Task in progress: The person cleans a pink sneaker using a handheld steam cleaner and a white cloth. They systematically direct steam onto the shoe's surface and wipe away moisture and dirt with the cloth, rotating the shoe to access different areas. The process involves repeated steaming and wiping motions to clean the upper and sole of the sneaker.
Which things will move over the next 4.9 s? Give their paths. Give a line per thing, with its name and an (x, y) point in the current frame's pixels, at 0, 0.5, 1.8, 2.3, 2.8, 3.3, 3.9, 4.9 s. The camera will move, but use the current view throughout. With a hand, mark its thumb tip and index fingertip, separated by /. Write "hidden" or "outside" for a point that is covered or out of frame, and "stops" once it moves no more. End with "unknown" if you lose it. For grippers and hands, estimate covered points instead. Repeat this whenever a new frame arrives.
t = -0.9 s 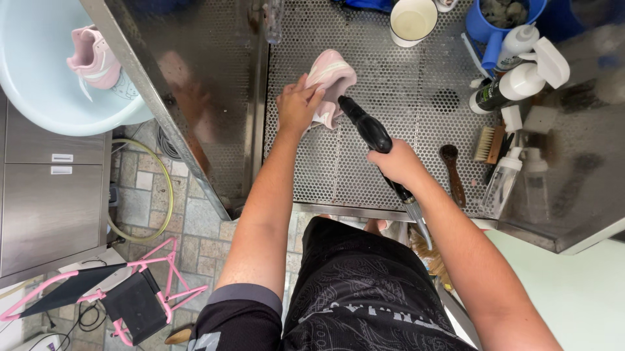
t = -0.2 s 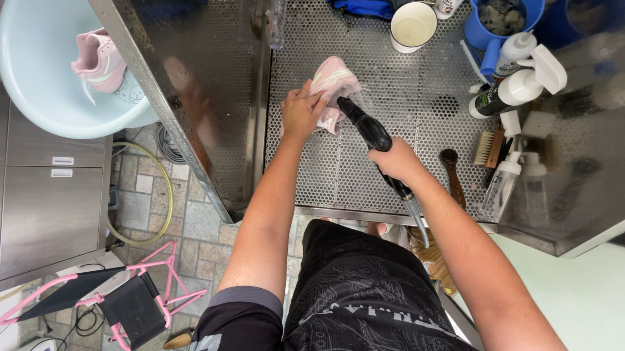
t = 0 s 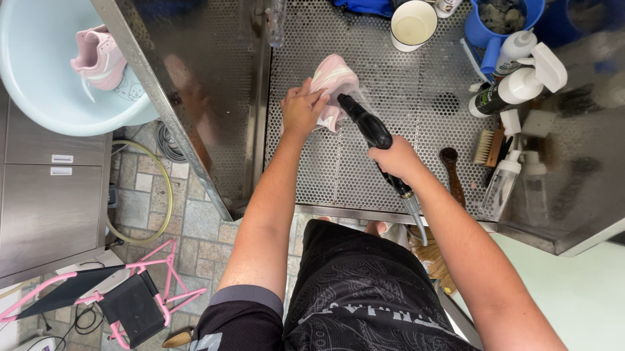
pink sneaker: (327, 91) (331, 90) (332, 90) (327, 111) (332, 120) (348, 108) (366, 111) (347, 70)
black steam cleaner gun: (375, 132) (401, 152) (417, 167) (414, 161) (420, 166) (420, 163) (417, 165) (380, 148)
left hand: (328, 99)/(323, 91) (336, 115)/(327, 97) (325, 83)/(326, 71) (314, 93)/(319, 96) (320, 98)/(329, 99) (340, 127)/(338, 125) (340, 111)/(348, 85) (342, 100)/(341, 84)
right hand: (369, 154)/(374, 155) (394, 175)/(399, 176) (405, 187)/(411, 191) (399, 186)/(405, 189) (404, 187)/(408, 190) (403, 185)/(408, 184) (402, 183)/(407, 182) (374, 172)/(381, 175)

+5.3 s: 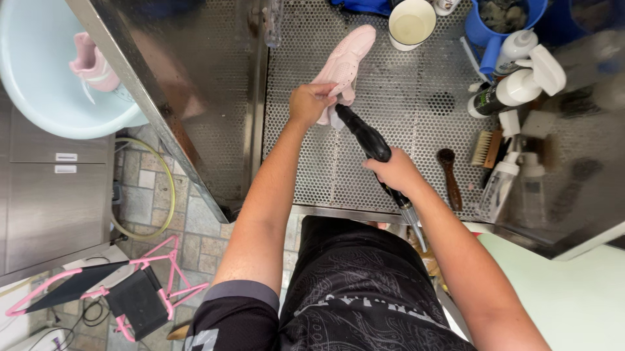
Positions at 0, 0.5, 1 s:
black steam cleaner gun: (373, 143) (373, 145) (402, 157)
left hand: (334, 102)/(334, 87) (334, 104)/(333, 88) (337, 115)/(341, 103)
right hand: (365, 167)/(374, 171) (366, 166)/(372, 170) (394, 178)/(398, 179)

